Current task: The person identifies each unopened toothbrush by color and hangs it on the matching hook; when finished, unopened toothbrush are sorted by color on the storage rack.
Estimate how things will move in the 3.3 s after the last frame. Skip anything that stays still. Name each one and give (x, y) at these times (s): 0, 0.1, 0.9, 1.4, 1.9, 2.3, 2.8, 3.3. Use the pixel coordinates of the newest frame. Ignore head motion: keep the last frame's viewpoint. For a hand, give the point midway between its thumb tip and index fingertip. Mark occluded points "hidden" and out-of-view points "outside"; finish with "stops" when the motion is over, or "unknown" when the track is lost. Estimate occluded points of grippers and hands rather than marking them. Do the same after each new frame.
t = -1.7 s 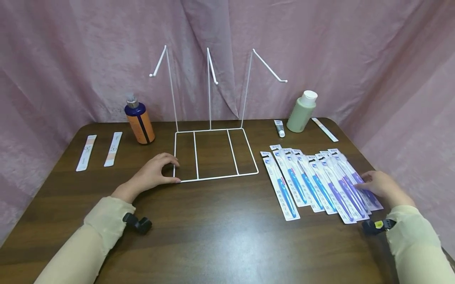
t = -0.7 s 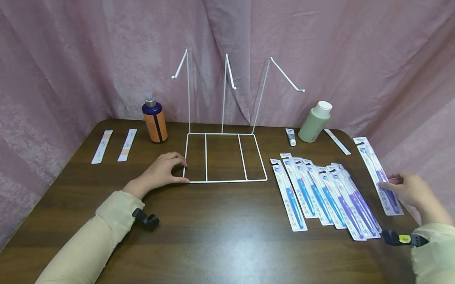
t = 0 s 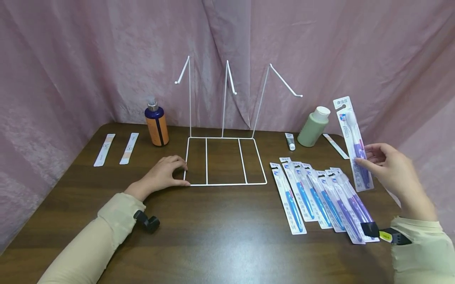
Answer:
purple toothbrush pack: (353, 144) (348, 139) (313, 129) (295, 129) (285, 119) (278, 109) (273, 102) (267, 97)
right hand: (356, 155) (352, 153) (315, 145) (298, 143) (285, 132) (279, 122) (273, 114) (272, 113)

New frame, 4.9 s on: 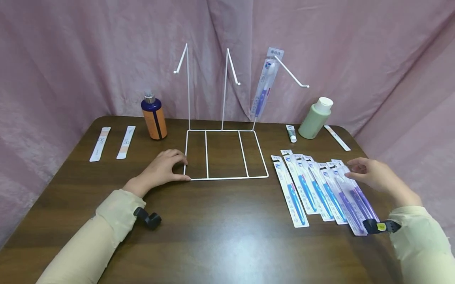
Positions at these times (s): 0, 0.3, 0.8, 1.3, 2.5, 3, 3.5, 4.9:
purple toothbrush pack: (352, 196) (352, 196) (355, 196) (356, 195) (363, 182) (354, 155) (337, 130) (289, 113)

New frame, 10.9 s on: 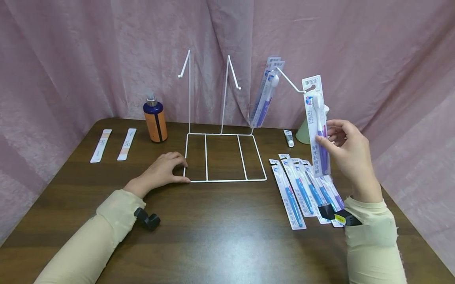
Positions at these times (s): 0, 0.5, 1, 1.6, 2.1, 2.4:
purple toothbrush pack: (317, 126) (299, 127) (289, 119) (277, 104) (270, 98) (270, 97)
right hand: (318, 131) (301, 132) (290, 125) (276, 111) (268, 106) (269, 105)

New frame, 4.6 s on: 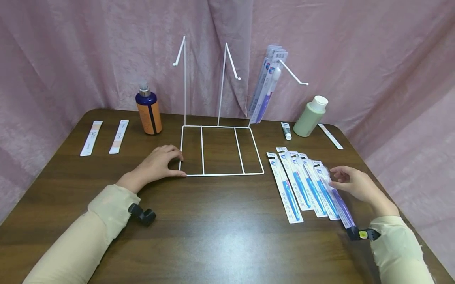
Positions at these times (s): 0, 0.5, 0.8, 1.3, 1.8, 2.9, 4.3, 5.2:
purple toothbrush pack: (334, 195) (335, 195) (335, 195) (337, 194) (347, 183) (321, 123) (280, 102) (273, 93)
right hand: (327, 177) (327, 185) (329, 186) (331, 186) (342, 174) (322, 120) (282, 100) (285, 110)

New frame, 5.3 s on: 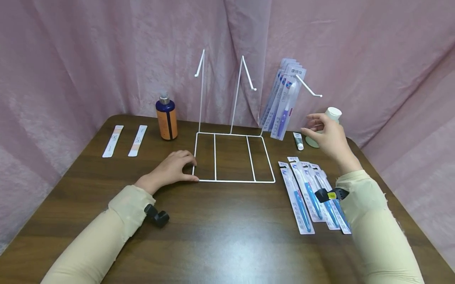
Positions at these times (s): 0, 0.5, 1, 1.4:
right hand: (301, 123) (314, 149) (325, 177) (328, 190)

